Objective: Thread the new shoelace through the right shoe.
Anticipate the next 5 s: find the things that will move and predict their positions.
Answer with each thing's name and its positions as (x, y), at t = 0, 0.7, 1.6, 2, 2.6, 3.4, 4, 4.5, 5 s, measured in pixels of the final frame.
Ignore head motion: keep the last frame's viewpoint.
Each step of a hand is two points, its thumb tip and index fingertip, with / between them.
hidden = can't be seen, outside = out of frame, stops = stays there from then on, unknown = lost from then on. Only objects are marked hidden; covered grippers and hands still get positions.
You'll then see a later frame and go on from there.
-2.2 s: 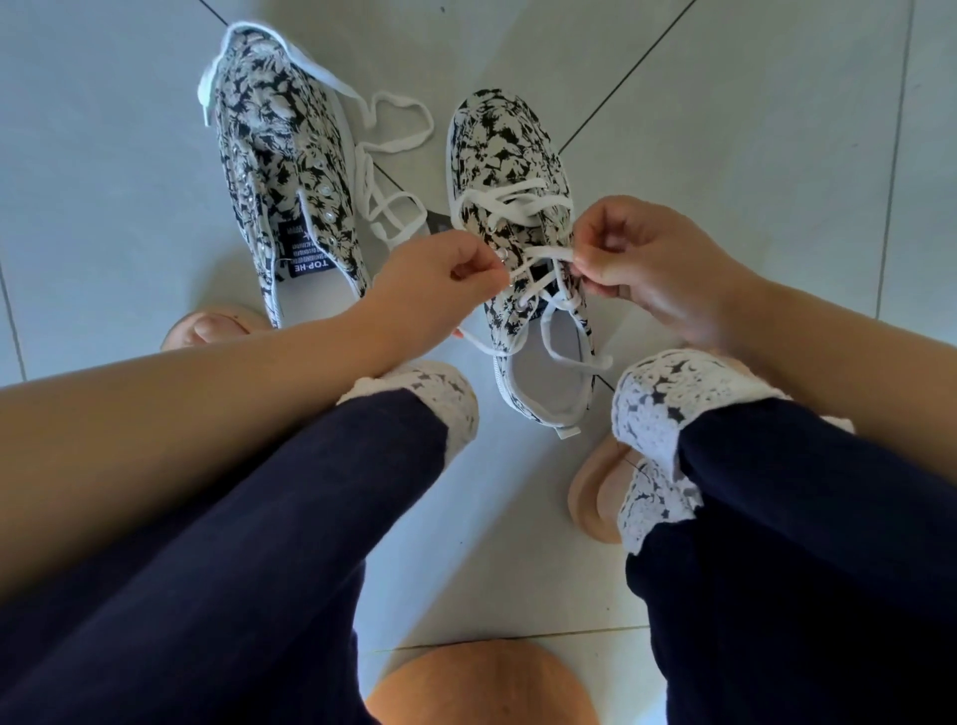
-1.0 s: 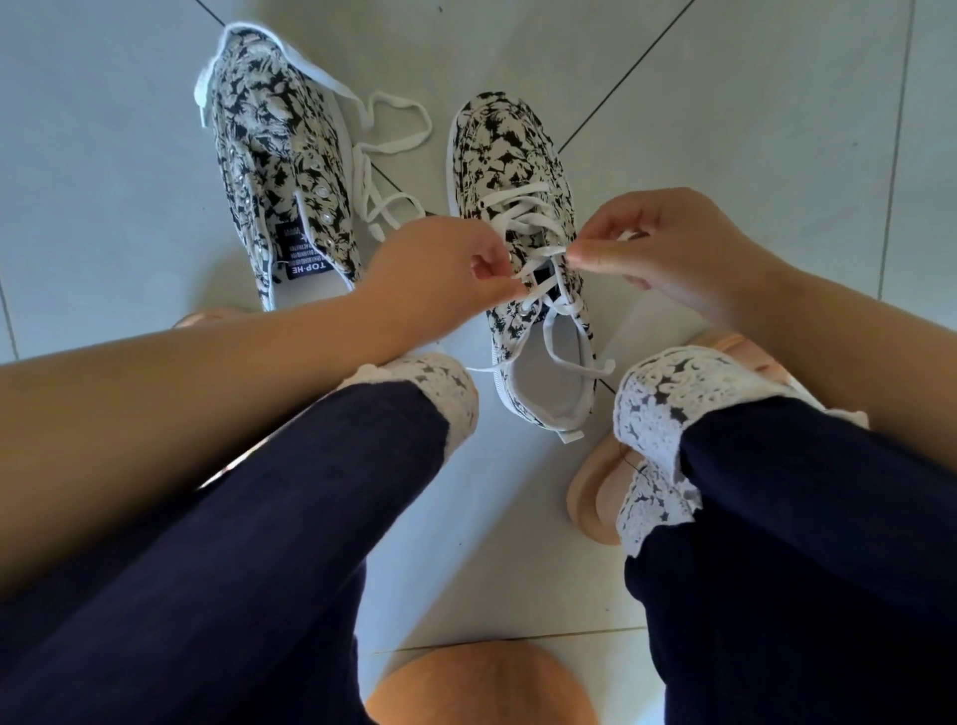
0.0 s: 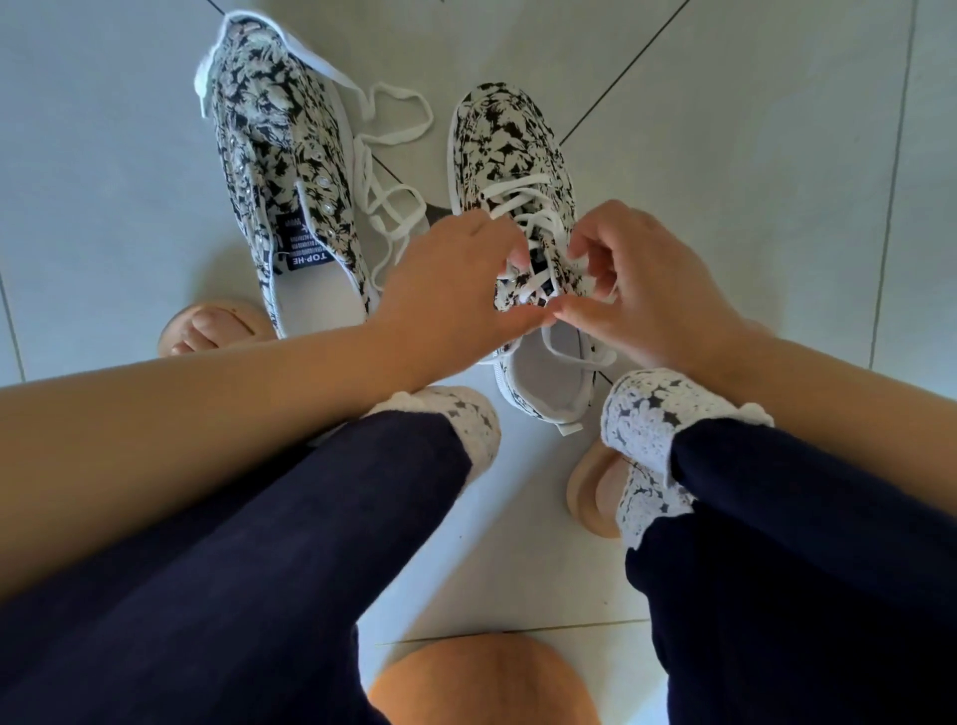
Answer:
black and white floral sneaker: (520, 253) (520, 253) (520, 253) (521, 262) (537, 301) (653, 551) (646, 444) (532, 241) (527, 233)
white flat shoelace: (534, 262) (536, 269) (529, 267) (529, 269) (559, 254) hidden hidden (550, 210) (535, 222)
left hand: (561, 301)/(522, 262) (522, 300)/(522, 265) (522, 333)/(500, 288) (514, 319)/(532, 320) (552, 245)/(553, 241) unknown
right hand: (548, 304)/(571, 263) (558, 296)/(574, 289) (559, 300)/(560, 304) (558, 293)/(570, 306) (631, 213)/(631, 240) unknown

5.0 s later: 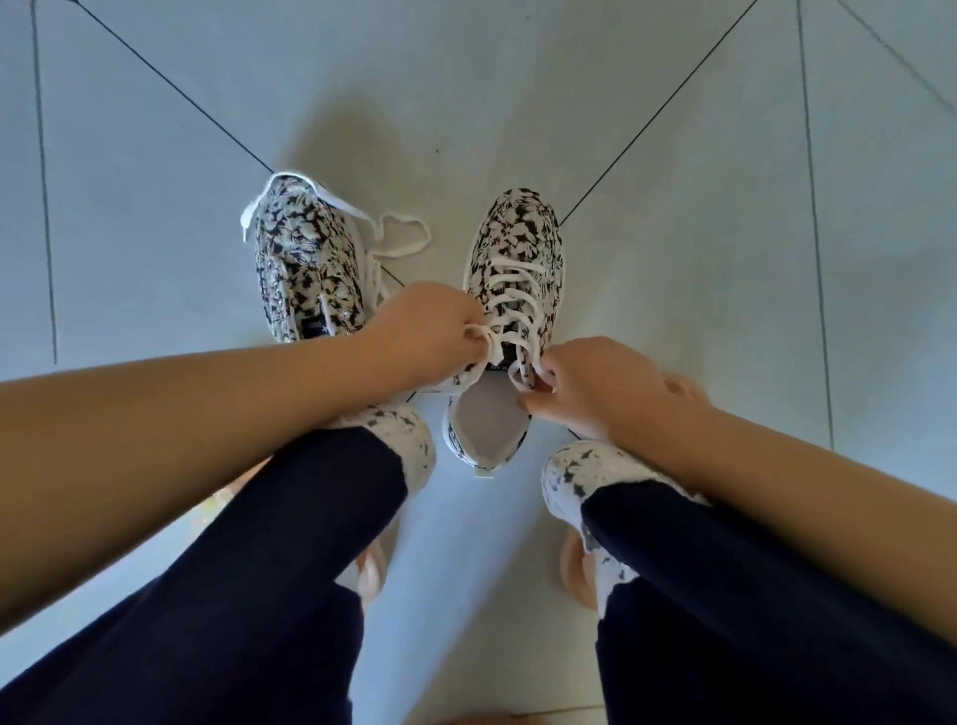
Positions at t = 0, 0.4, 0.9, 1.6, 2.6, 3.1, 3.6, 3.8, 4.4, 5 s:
left hand: (492, 331)/(470, 346) (508, 332)/(496, 341) (473, 391)/(486, 410) (451, 398)/(450, 348) (491, 425)/(525, 417) (463, 419)/(460, 368) (496, 388)/(493, 384) (498, 390)/(512, 383) (492, 396)/(500, 385) (494, 418)/(525, 416)
right hand: (519, 389)/(566, 391) (523, 367)/(553, 384) (500, 427)/(464, 399) (492, 401)/(464, 376) (524, 411)/(516, 399) (538, 390)/(532, 390) (520, 407)/(512, 398) (519, 427)/(490, 421) (496, 422)/(505, 402) (527, 393)/(512, 390)

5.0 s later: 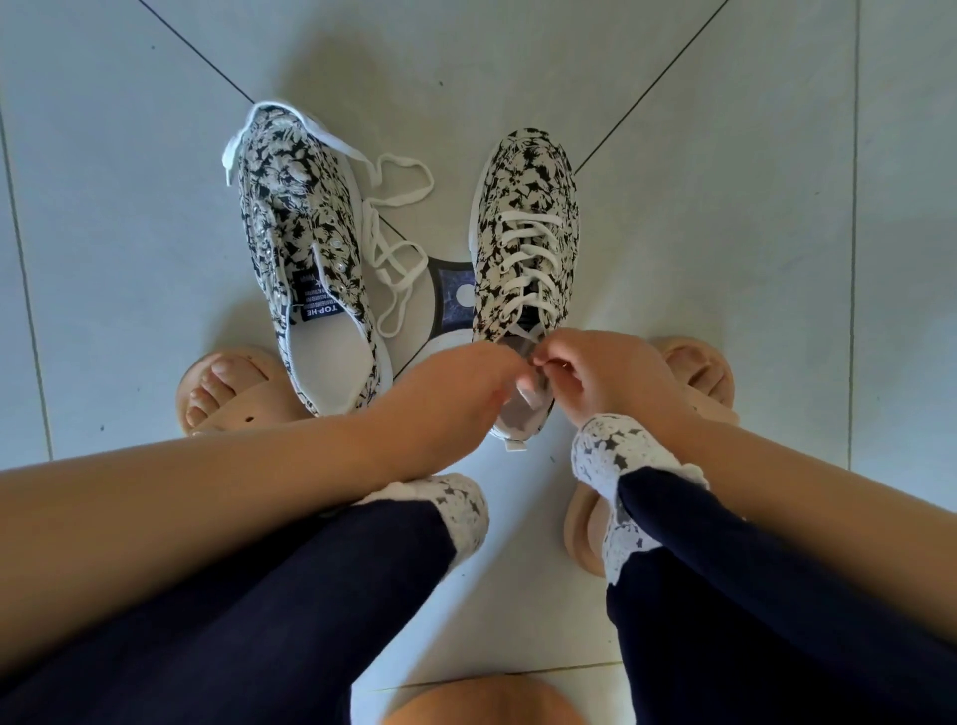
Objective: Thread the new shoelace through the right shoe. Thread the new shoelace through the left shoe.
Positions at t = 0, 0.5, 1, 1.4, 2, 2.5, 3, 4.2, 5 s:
black and white floral sneaker: (523, 284) (523, 284) (531, 240) (528, 210) stops
white flat shoelace: (528, 284) (529, 283) (547, 223) (277, 144) stops
white flat shoelace: (372, 202) (372, 202) (372, 202) (372, 202) (363, 177) (329, 145) (307, 125) (245, 115) (275, 125)
left hand: (502, 383)/(536, 380) (504, 367)/(495, 365) (514, 286)/(503, 236) (455, 279)/(468, 239) (295, 269)/(281, 217) (268, 264)/(233, 192) (216, 153)/(238, 178) (238, 204)/(183, 170) (233, 233)/(200, 190)
right hand: (538, 356)/(522, 353) (532, 368)/(531, 364) (565, 285)/(581, 267) (565, 258)/(584, 226) (351, 165)/(342, 132) (268, 107)/(281, 118) (229, 68)/(242, 88) (241, 194)/(253, 202) (264, 234)/(255, 204)

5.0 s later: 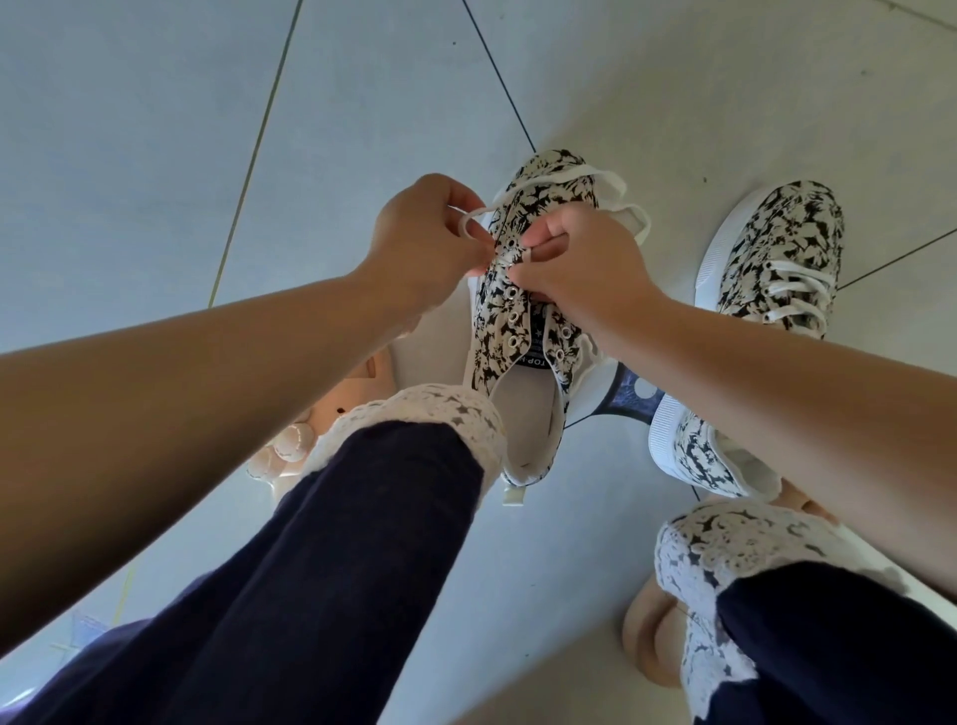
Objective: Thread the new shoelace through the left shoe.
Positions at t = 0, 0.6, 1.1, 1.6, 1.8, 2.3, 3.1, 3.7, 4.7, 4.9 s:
black and white floral sneaker: (529, 317) (527, 317) (527, 314) (533, 310) (533, 306) (535, 300) (539, 299) (538, 300) (529, 299) (533, 311)
white flat shoelace: (576, 176) (581, 175) (583, 175) (594, 163) (596, 159) (612, 174) (624, 180) (625, 182) (594, 171) (591, 184)
left hand: (486, 259)/(486, 213) (480, 241)/(476, 206) (482, 221)/(484, 199) (509, 218)/(501, 197) (513, 210)/(509, 193) (527, 195)/(537, 180) (533, 210)/(535, 192) (551, 268)/(537, 194) (506, 240)/(532, 208) (495, 266)/(519, 236)
right hand: (512, 270)/(519, 240) (517, 278)/(523, 223) (518, 279)/(523, 222) (554, 254)/(541, 214) (551, 248)/(543, 203) (553, 242)/(583, 155) (560, 241)/(609, 139) (552, 240)/(608, 125) (557, 250)/(626, 118) (541, 258)/(619, 138)

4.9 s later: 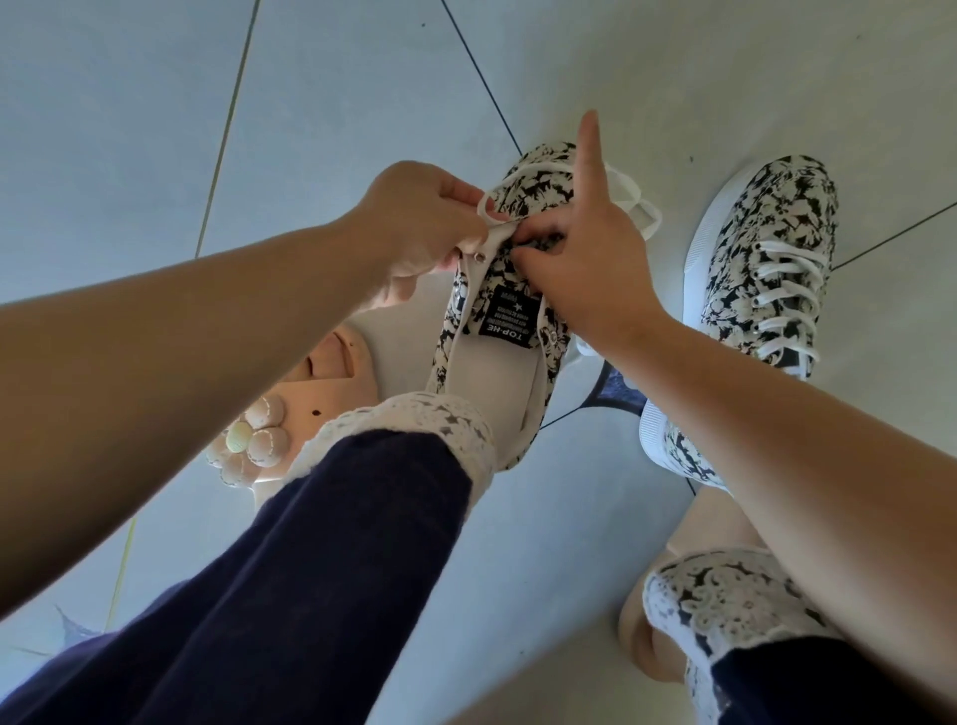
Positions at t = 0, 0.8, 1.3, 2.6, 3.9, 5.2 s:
black and white floral sneaker: (511, 303) (507, 319) (508, 324) (510, 323) (508, 344) (511, 334)
white flat shoelace: (565, 167) (553, 179) (566, 183) (509, 269) (595, 250) (585, 276)
left hand: (469, 258)/(493, 225) (466, 283)/(486, 240) (469, 288)/(483, 217) (476, 276)/(482, 202) (574, 229)/(613, 287) (497, 283)/(541, 236)
right hand: (517, 248)/(594, 117) (504, 262)/(580, 139) (506, 258)/(538, 149) (541, 556)/(543, 567) (672, 197)/(623, 208) (596, 312)/(593, 307)

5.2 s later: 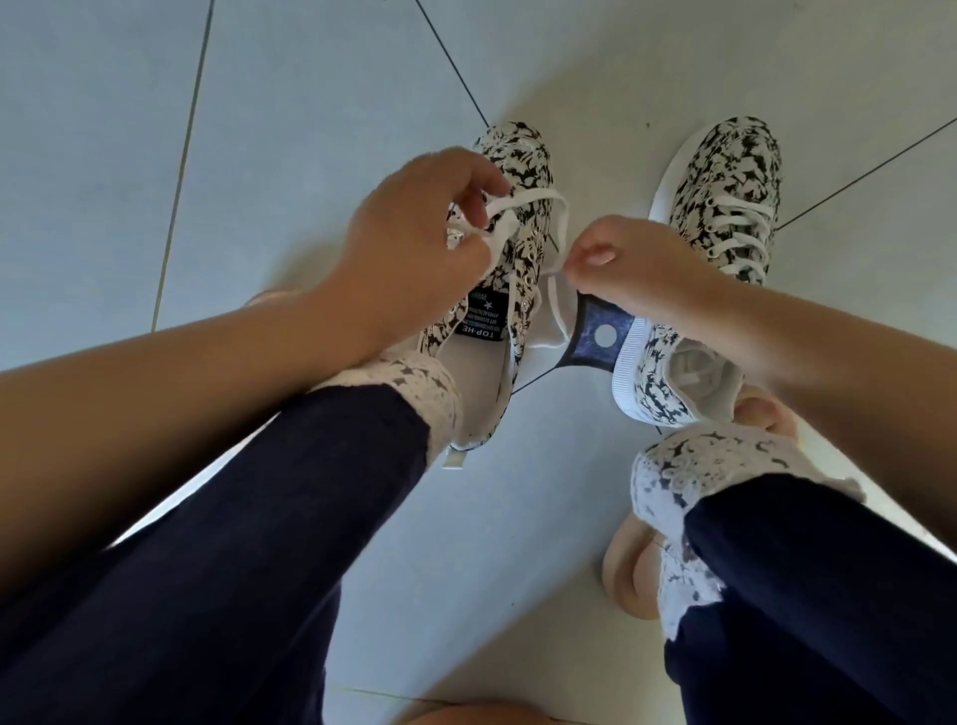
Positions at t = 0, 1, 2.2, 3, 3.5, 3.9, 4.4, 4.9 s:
white flat shoelace: (550, 232) (582, 178) (581, 177) (543, 214) stops
left hand: (467, 236)/(506, 190) (621, 214)/(572, 269) (596, 270)/(599, 288) (504, 210)/(516, 219) (515, 246)/(528, 234) (512, 251)/(528, 244) (517, 249)/(527, 241) (514, 218)/(520, 239)
right hand: (564, 270)/(562, 267) (594, 152)/(597, 153) (577, 179)/(594, 164) (560, 213)/(552, 222) (549, 206)/(539, 214) (555, 209)/(542, 216) (555, 215)/(551, 241) (538, 222)/(545, 222)

